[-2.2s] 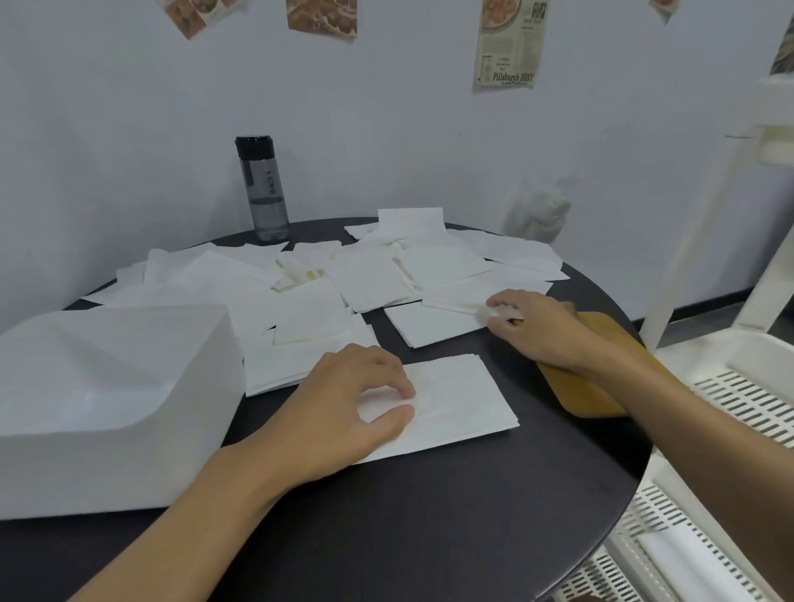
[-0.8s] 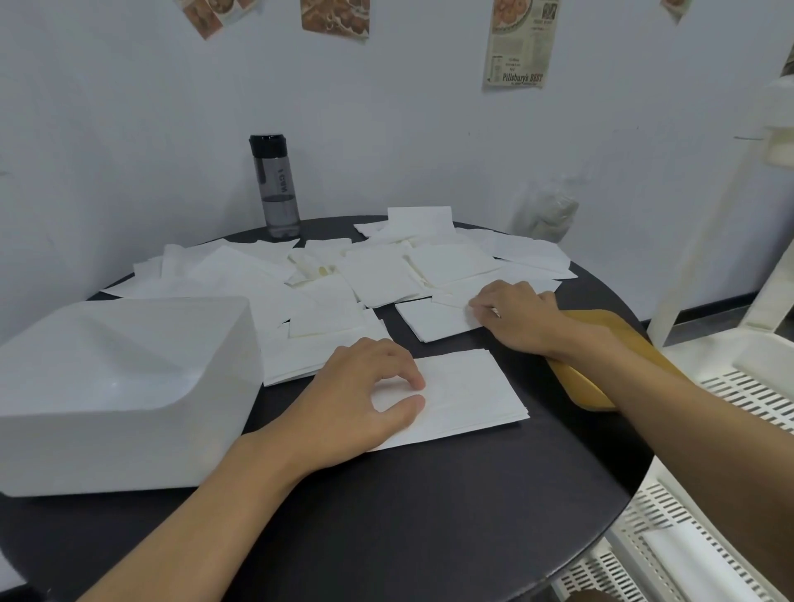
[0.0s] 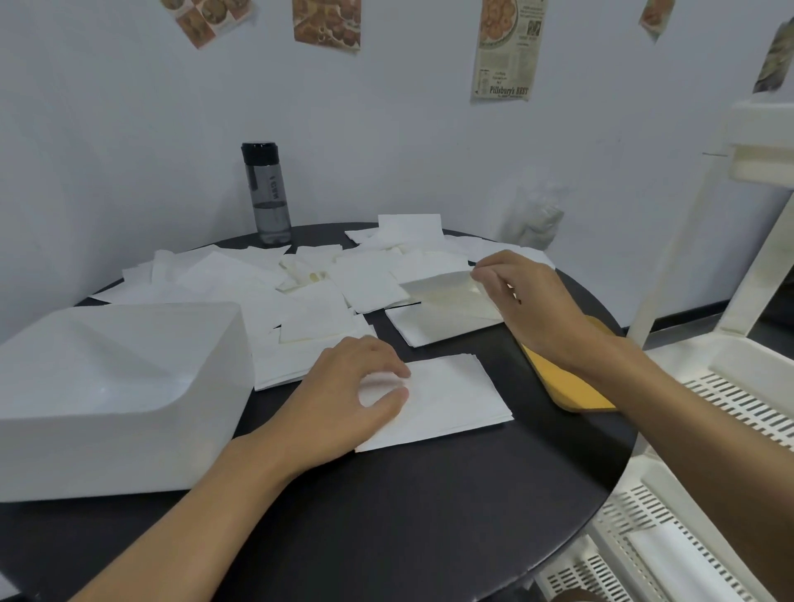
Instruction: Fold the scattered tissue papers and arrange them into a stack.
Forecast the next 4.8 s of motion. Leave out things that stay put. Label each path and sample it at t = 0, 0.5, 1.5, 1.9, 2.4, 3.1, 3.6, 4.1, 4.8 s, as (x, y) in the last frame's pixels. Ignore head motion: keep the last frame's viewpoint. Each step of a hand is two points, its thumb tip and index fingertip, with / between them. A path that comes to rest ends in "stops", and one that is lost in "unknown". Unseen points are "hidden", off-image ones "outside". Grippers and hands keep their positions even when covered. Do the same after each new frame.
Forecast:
white tissue paper: (453, 281) (409, 304) (405, 314) (417, 315) (428, 389) (430, 400) stops
white tissue paper: hidden hidden hidden hidden (469, 307) (469, 307) (466, 300) (464, 312) (437, 314)
left hand: (405, 389)/(414, 380) (357, 311)/(368, 307) (363, 336)/(398, 291) (351, 289)/(328, 251) (367, 353)/(366, 322) (418, 372)/(416, 383) (389, 335)/(406, 336) (385, 335)/(403, 337) (377, 331)/(389, 339)
right hand: (489, 272)/(481, 291) (466, 275)/(445, 283) (444, 287)/(395, 261) (475, 262)/(442, 273) (473, 365)/(467, 360) (483, 328)/(478, 332) (498, 313)/(505, 336) (482, 310)/(476, 314) (424, 307)/(425, 301)

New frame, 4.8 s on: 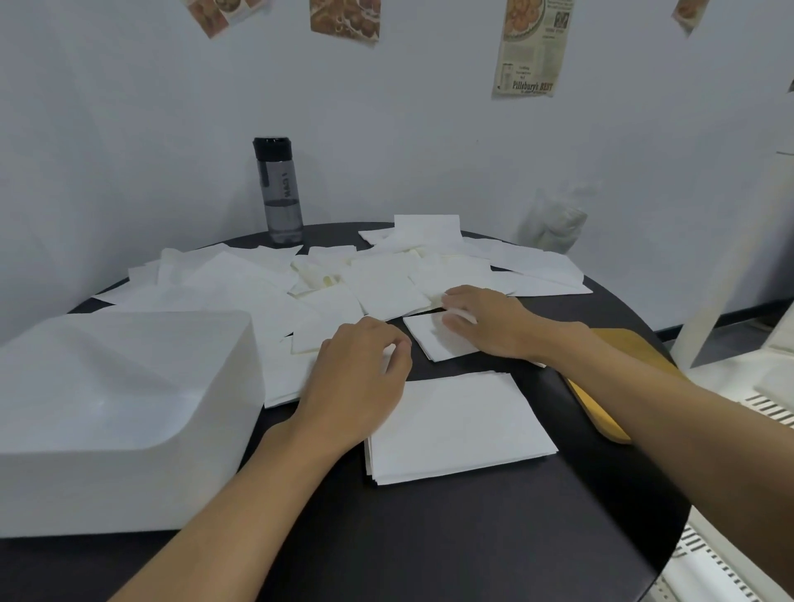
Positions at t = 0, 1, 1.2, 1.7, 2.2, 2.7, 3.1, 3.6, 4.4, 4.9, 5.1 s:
white tissue paper: (462, 325) (462, 322) (457, 324) (465, 296) (470, 250) (455, 332) (455, 403) (458, 426) stops
left hand: (399, 344)/(410, 352) (395, 345)/(407, 341) (394, 344)/(408, 341) (392, 340)/(405, 333) (387, 275)/(345, 253) (381, 311)/(407, 303) (393, 352)/(411, 362) (412, 380)/(416, 372) (391, 375)/(363, 359) stops
right hand: (446, 316)/(446, 309) (446, 327)/(458, 318) (434, 343)/(445, 316) (479, 273)/(477, 285) (546, 211)/(535, 220) (512, 314)/(502, 319) (500, 368)/(500, 373) (493, 387)/(496, 390) (398, 337)/(393, 338) (386, 334)/(383, 334) (393, 333)/(390, 336)

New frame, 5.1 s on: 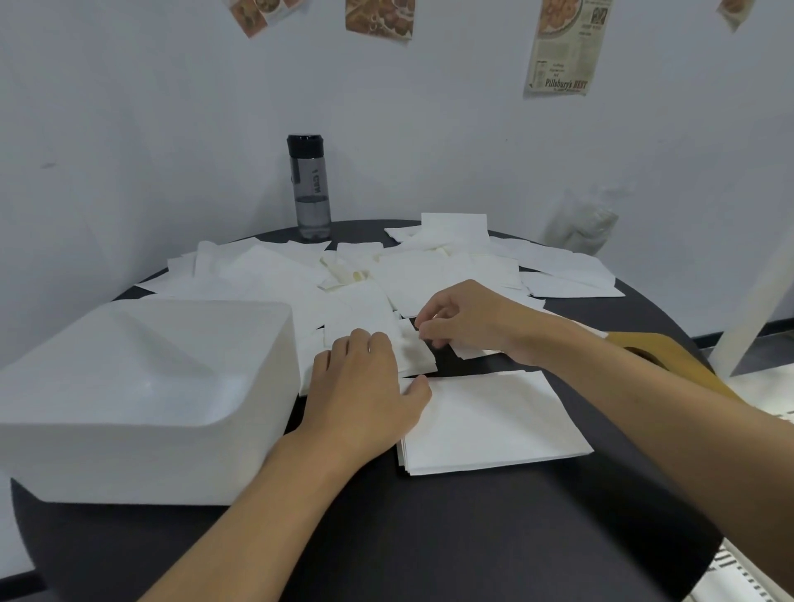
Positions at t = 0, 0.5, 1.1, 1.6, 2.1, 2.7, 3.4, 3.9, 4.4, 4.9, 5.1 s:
white tissue paper: (399, 340) (391, 335) (383, 339) (388, 292) (403, 278) (457, 304) (483, 300) (505, 339) (498, 413) (491, 425) (493, 427)
left hand: (422, 371)/(389, 355) (420, 368)/(386, 351) (414, 368)/(367, 354) (389, 322)/(352, 281) (381, 270)/(376, 237) (386, 277)/(379, 266) (420, 308)/(435, 288) (405, 311)/(429, 288) (434, 366)/(444, 342) (451, 377)/(457, 358) (471, 411)/(468, 393)
right hand: (423, 329)/(420, 332) (408, 322)/(400, 328) (402, 332)/(386, 332) (420, 276)/(407, 276) (462, 283)/(475, 261) (509, 269)/(500, 265) (535, 276)/(533, 252) (534, 311)/(524, 303) (521, 366)/(512, 358) (513, 383)/(505, 368) (510, 396)/(500, 380)

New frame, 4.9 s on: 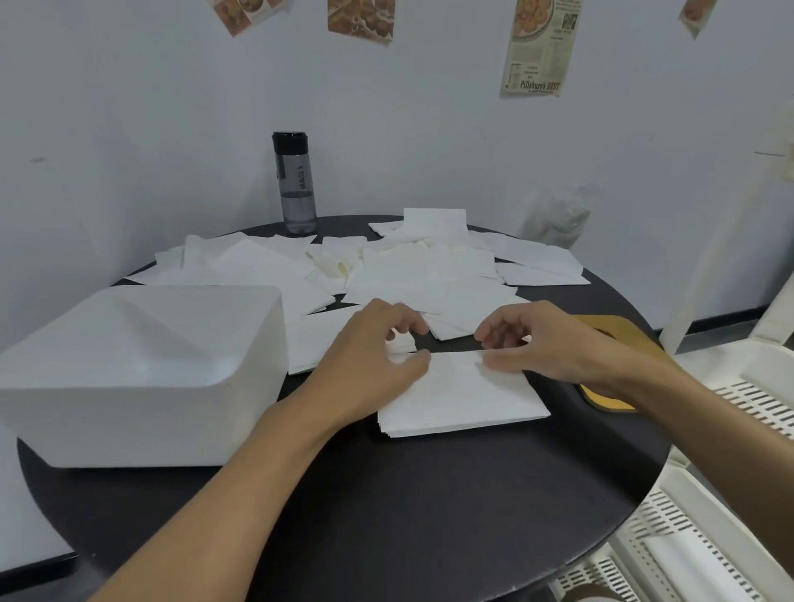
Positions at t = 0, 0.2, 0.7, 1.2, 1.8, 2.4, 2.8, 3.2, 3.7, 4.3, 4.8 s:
white tissue paper: (471, 310) (471, 310) (471, 310) (445, 306) (406, 266) (440, 282) (469, 347) (463, 388) (469, 393) stops
left hand: (427, 352)/(432, 335) (445, 382)/(443, 367) (393, 327)/(395, 317) (385, 320)/(384, 335) (384, 313)/(386, 314) (392, 276)/(386, 264) (416, 310)/(415, 291) (414, 349)/(422, 338) (450, 384)/(451, 375) stops
right hand: (483, 359)/(476, 345) (481, 370)/(472, 356) (444, 319)/(431, 322) (427, 308)/(428, 319) (446, 277)/(432, 279) (482, 270)/(469, 264) (491, 317)/(483, 314) (480, 380)/(476, 368) (481, 333)/(481, 310) (486, 330)/(478, 327) (494, 301)/(491, 304)

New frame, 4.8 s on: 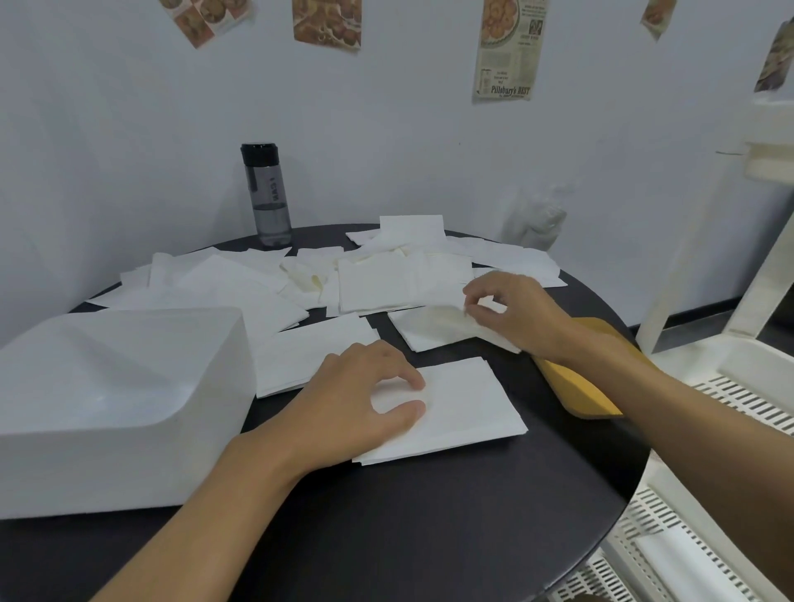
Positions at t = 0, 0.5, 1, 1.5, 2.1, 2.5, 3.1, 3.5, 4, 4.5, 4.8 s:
white tissue paper: (447, 302) (434, 304) (425, 332) (431, 392) (439, 409) stops
white tissue paper: hidden (511, 330) (511, 330) (511, 330) (474, 316) (475, 317) (480, 295) (479, 318) (481, 317) (490, 303) (490, 276)
left hand: (424, 401)/(425, 389) (388, 321)/(368, 285) (378, 303)/(381, 299) (380, 341)/(378, 335) (419, 391)/(414, 384) (417, 390)/(413, 381) (418, 390)/(416, 381) (417, 391)/(416, 381) (418, 391)/(416, 381) (417, 390)/(415, 381) (381, 329)/(392, 330)
right hand: (469, 309)/(466, 312) (490, 272)/(483, 279) (507, 246)/(482, 256) (471, 355)/(463, 335) (489, 343)/(493, 324) (502, 337)/(500, 342) (509, 283)/(504, 294) (500, 312)/(509, 299) (502, 331)/(511, 290) (532, 297)/(521, 299) (532, 264)/(525, 261)

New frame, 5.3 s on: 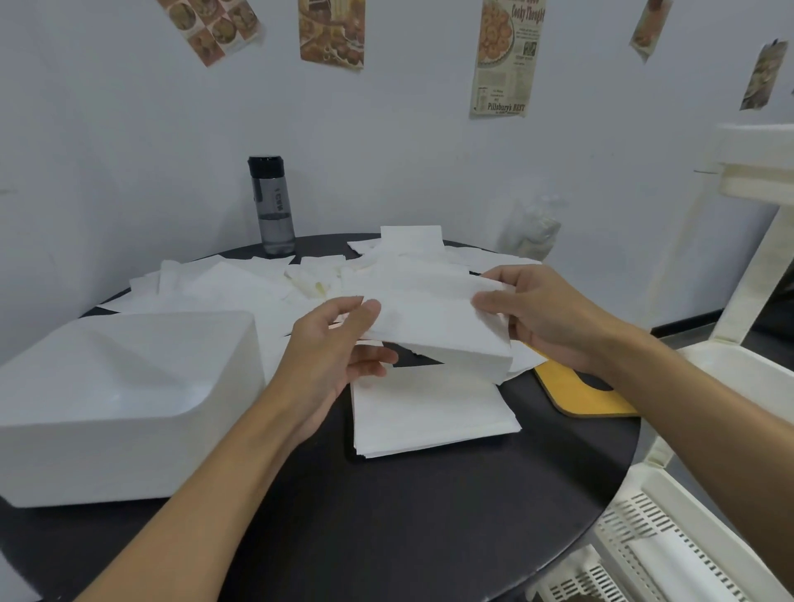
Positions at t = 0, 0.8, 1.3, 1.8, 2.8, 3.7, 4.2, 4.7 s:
white tissue paper: (437, 320) (431, 374) (434, 404) (436, 406) (436, 406) hidden hidden hidden
white tissue paper: hidden hidden (471, 335) (474, 336) (449, 386) (442, 404) stops
left hand: (373, 303)/(380, 309) (381, 326)/(369, 286) (394, 372)/(400, 346) (397, 381)/(402, 365) (391, 329)/(377, 301) (406, 367)/(405, 368) (402, 349)/(403, 358) (347, 335)/(351, 356)
right hand: (473, 304)/(463, 297) (459, 350)/(446, 341) (482, 338)/(488, 320) (488, 354)/(497, 311) (480, 370)/(458, 341) (435, 327)/(429, 324) (398, 312)/(387, 319) (345, 302)/(326, 293)

